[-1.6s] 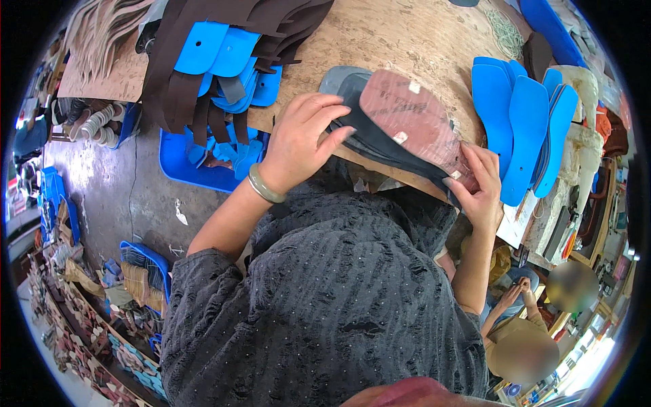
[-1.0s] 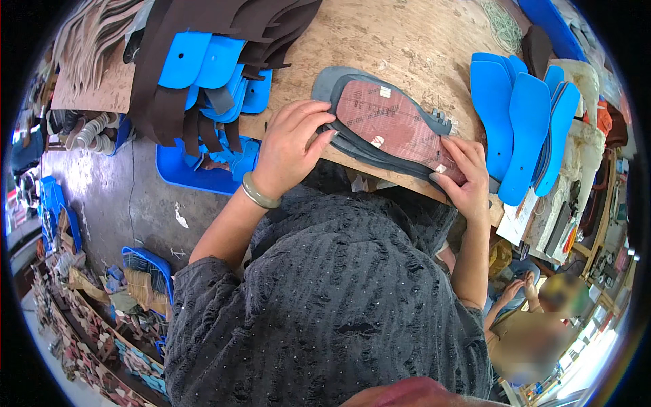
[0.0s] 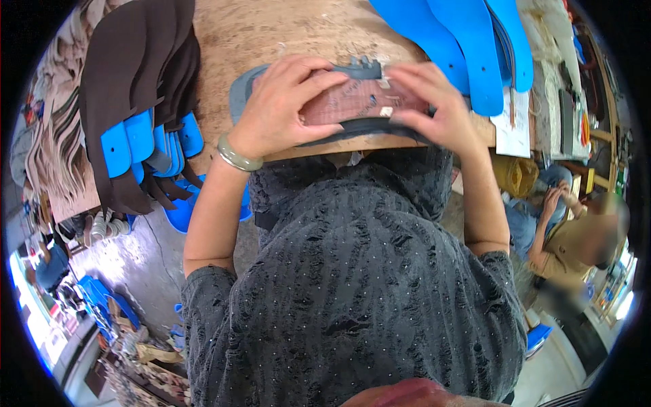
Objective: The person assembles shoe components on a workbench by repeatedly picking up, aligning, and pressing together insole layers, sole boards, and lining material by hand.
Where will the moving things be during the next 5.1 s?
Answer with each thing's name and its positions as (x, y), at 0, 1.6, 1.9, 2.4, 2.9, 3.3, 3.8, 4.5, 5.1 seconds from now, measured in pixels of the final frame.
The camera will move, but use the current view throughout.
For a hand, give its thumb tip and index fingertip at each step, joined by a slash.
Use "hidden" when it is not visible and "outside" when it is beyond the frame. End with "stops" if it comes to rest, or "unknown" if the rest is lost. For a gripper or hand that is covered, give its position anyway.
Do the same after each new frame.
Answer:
pink and blue insole board: (351, 102) (313, 46) (313, 34) (322, 40) outside outside stops
grey and brown lining piece: (356, 125) (305, 82) (275, 69) (255, 56) outside outside stops
grey and brown lining piece: hidden (336, 116) (336, 116) (336, 116) (307, 77) (311, 60) (290, 74) (323, 79) (334, 94)
left hand: (331, 125)/(345, 78) (224, 74)/(254, 33) (324, 50)/(336, 27) (298, 60)/(300, 38) (293, 109)/(285, 82) (354, 95)/(335, 55) (341, 89)/(346, 66) (368, 139)/(377, 104) (367, 150)/(377, 131)
right hand: (400, 114)/(391, 74) (348, 89)/(339, 46) (350, 88)/(348, 47) (342, 55)/(330, 31) outside outside outside (414, 84)/(418, 49) (484, 129)/(490, 116)

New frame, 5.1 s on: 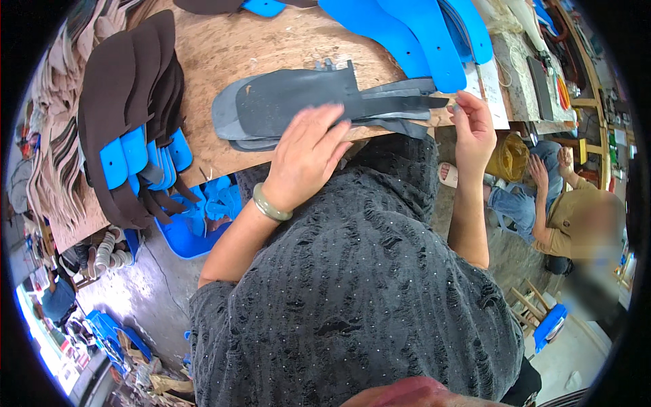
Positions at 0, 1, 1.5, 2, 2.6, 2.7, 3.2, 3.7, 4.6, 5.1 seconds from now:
grey and brown lining piece: (305, 97) (282, 96) (335, 65) (473, 104) (445, 88) (420, 84) (287, 85) (275, 118) (288, 136) (300, 138)
grey and brown lining piece: hidden hidden hidden hidden (488, 118) (486, 113) (553, 195) outside outside hidden
left hand: (343, 145)/(349, 124) (236, 118)/(236, 99) (314, 117)/(316, 79) (452, 137)/(461, 100) (430, 115)/(445, 107) (401, 89)/(417, 86) (241, 93)/(250, 72) (251, 125)/(248, 105) (232, 140)/(231, 124) (217, 116)/(214, 95)
right hand: (456, 108)/(460, 93) (296, 133)/(288, 119) (333, 110)/(328, 102) (460, 135)/(456, 123) (449, 125)/(446, 126) (491, 131)/(490, 124) (555, 212)/(559, 196) unknown

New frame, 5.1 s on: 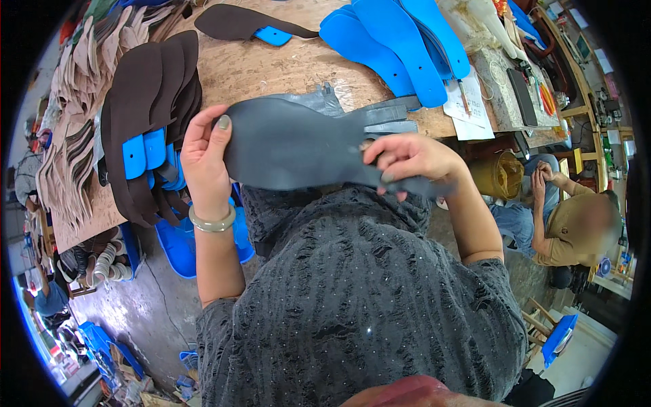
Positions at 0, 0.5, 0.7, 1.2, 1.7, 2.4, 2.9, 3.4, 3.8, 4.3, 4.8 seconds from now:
grey and brown lining piece: (300, 144) (298, 130) (293, 132) (290, 130) (291, 124) (287, 125) (288, 127) stops
left hand: (231, 124)/(229, 107) (241, 130)/(241, 119) (239, 131)/(244, 120) (383, 138)/(380, 112) (380, 128)/(378, 112) (364, 118)/(372, 103) (364, 117)/(372, 103) (383, 138)/(381, 134) (379, 147)/(382, 140) (382, 137)/(384, 114) (391, 162)/(396, 129)
right hand: (381, 177)/(364, 164) (405, 119)/(396, 106) (411, 125)/(400, 108) (402, 111)/(396, 97) (381, 130)/(389, 116) (380, 126)/(383, 118) (421, 128)/(416, 129) (397, 133)/(399, 130) (386, 153)/(400, 143) (409, 132)/(408, 145) (450, 111)/(450, 109)

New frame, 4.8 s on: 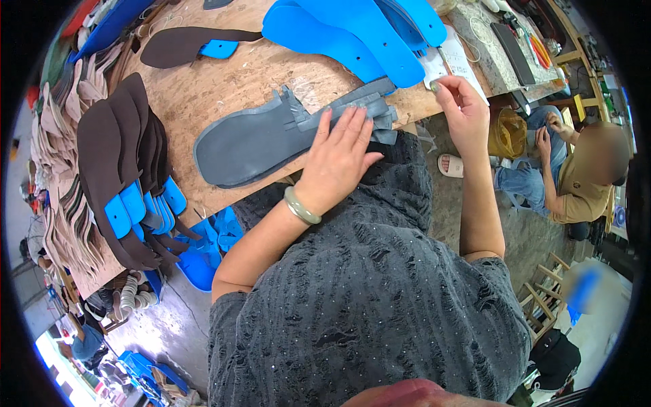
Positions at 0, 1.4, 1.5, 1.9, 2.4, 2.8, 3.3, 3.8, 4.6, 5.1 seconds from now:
grey and brown lining piece: (259, 142) (267, 175) (267, 173) (266, 173) (283, 162) (297, 152) (300, 153) (301, 153) (241, 145) (254, 89)
pink and blue insole board: hidden (262, 141) (261, 140) (263, 139) (258, 142) (276, 136) (282, 137) (284, 138) (232, 118) (247, 62)
left hand: (374, 155)/(371, 119) (244, 182)/(199, 166) (244, 182)/(198, 166) (245, 181)/(198, 166) (266, 171)/(218, 131) (273, 168)/(256, 127) (271, 169)/(256, 127) (272, 168)/(259, 127) (173, 160)/(178, 135) (261, 112)/(228, 82)
right hand: (430, 86)/(430, 83) (325, 145)/(298, 120) (325, 144)/(298, 120) (326, 142)/(300, 118) (322, 142)/(296, 122) (338, 134)/(329, 87) (340, 132)/(332, 97) (342, 132)/(333, 101) (283, 135)/(258, 104) (289, 98)/(282, 56)

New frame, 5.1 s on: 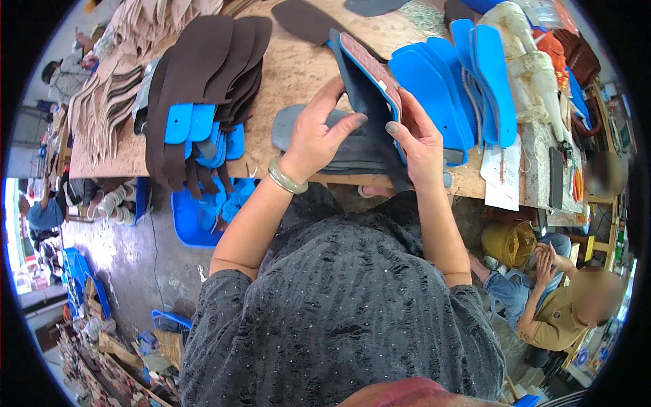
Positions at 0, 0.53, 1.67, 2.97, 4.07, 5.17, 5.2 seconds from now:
grey and brown lining piece: (363, 102) (427, 127) (331, 134) (304, 127) stops
pink and blue insole board: (374, 79) (530, 114) (439, 83) (448, 95) (419, 137) (387, 144) (385, 146)
grey and brown lining piece: hidden hidden hidden (515, 170) (363, 126) (353, 167) (352, 169)
left hand: (362, 123)/(348, 83) (373, 143)/(395, 132) (269, 140)/(278, 123) (354, 223)/(324, 109) (329, 111)/(384, 102) (327, 116)/(378, 105) (328, 115)/(378, 105)
right hand: (387, 126)/(396, 91) (526, 145)/(507, 106) (412, 102)/(420, 75) (490, 199)/(507, 188) (420, 195)/(451, 163) (393, 201)/(419, 168) (394, 199)/(419, 166)

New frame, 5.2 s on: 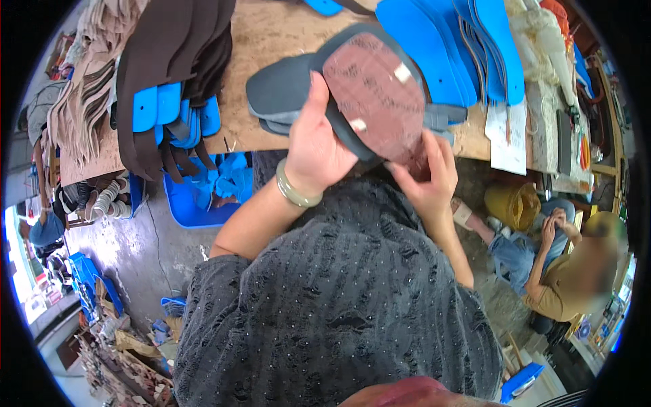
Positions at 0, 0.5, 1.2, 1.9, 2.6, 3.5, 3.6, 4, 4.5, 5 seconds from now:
grey and brown lining piece: (282, 86) (282, 86) (282, 86) (282, 86) (282, 86) (282, 86) (282, 86) (282, 86) (297, 76) (300, 79)
pink and blue insole board: (378, 102) (376, 82) (376, 86) (319, 85) (315, 85) (329, 87) (344, 89) (344, 75) (339, 19) outside
grey and brown lining piece: (341, 130) (343, 114) (348, 116) (314, 115) (310, 114) (358, 69) (374, 68) (382, 69) (333, 11) outside
left hand: (308, 71)/(367, 56) (299, 50)/(356, 34) (304, 57)/(363, 40) (248, 65)/(273, 49) (250, 64)/(275, 51) (305, 69)/(319, 52) (324, 71)/(333, 56) (316, 70)/(326, 61) (306, 106)/(299, 84) (289, 106)/(272, 77)
right hand: (392, 162)/(420, 124) (392, 145)/(420, 101) (390, 149)/(419, 106) (443, 107)/(359, 104) (398, 146)/(376, 133) (388, 109)/(384, 72) (376, 102)/(370, 67) (354, 105)/(347, 88) outside (322, 25)/(314, 12)

